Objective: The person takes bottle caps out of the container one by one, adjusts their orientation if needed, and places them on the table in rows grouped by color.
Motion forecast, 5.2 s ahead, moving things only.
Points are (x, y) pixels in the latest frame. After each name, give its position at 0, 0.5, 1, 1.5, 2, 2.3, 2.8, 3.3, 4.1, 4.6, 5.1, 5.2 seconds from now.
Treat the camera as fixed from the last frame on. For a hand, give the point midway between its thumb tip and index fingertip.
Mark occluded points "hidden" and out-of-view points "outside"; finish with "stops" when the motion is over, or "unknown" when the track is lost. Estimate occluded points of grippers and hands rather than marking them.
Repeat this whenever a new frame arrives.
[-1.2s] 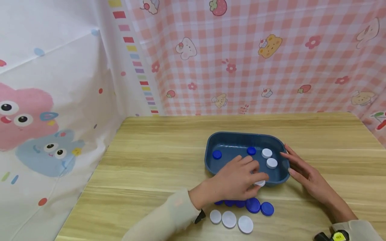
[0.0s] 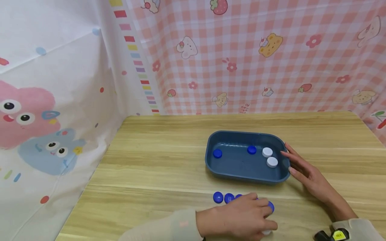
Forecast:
white bottle cap: (267, 232) (264, 232) (264, 232) (264, 231) (260, 224) stops
left hand: (265, 228) (262, 229) (262, 229) (263, 227) (263, 218) (256, 186) (222, 153) (213, 155) stops

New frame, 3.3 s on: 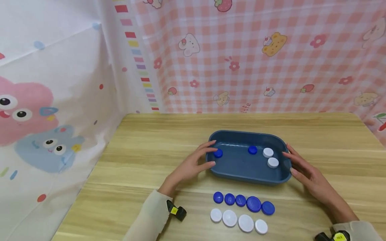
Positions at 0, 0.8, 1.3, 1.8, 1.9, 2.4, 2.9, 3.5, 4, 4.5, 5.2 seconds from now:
blue bottle cap: (218, 153) (218, 153) (218, 153) (218, 153) (218, 153) (218, 153) (218, 153) (218, 153) (218, 155) (218, 155) (233, 148)
right hand: (282, 160) (282, 161) (285, 150) (236, 147) (231, 149) (220, 153) (223, 148) (216, 152) (215, 155) (215, 156) (228, 150)

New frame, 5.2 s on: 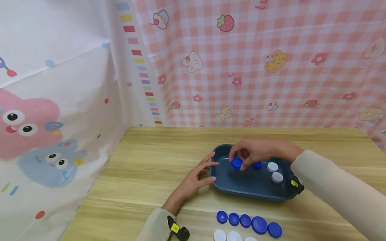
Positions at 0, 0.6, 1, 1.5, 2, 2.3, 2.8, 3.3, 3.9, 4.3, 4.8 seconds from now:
blue bottle cap: (237, 163) (266, 184) (279, 204) (291, 233) (294, 232) (291, 229) (287, 226) stops
right hand: (232, 165) (259, 185) (272, 205) (282, 230) (284, 231) (281, 228) (280, 223) (274, 179) (269, 175) stops

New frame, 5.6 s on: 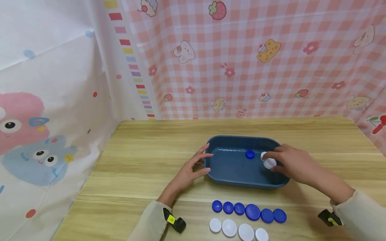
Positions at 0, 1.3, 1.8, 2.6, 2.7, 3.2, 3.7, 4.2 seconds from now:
white bottle cap: (270, 163) (278, 233) (278, 234) (276, 233) (276, 233) (277, 235) stops
right hand: (263, 165) (268, 234) (269, 233) (268, 234) (269, 234) (270, 235) (271, 225) (260, 167)

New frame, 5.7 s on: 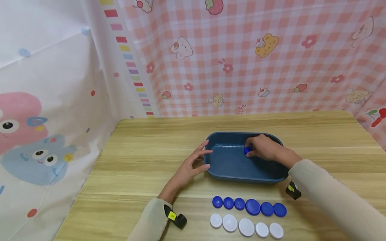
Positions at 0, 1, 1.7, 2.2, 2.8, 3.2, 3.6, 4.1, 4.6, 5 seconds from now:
blue bottle cap: (248, 151) (293, 175) (296, 207) (293, 209) stops
right hand: (243, 149) (284, 174) (286, 206) (284, 207) (281, 208) (283, 203) (280, 180) (265, 157) (258, 150) (256, 153)

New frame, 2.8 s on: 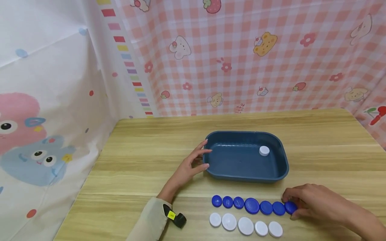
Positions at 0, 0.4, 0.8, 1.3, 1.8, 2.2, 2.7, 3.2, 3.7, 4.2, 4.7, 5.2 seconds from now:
white bottle cap: (264, 151) (264, 151) (264, 151) (264, 151) (264, 150) (262, 151) (260, 152) (260, 153) (264, 152) (286, 179) (295, 215) (291, 229)
right hand: (280, 206) (281, 202) (278, 179) (263, 156) (257, 149) (255, 152) (253, 152) (252, 152) (256, 153) (277, 178) (284, 214) (279, 227)

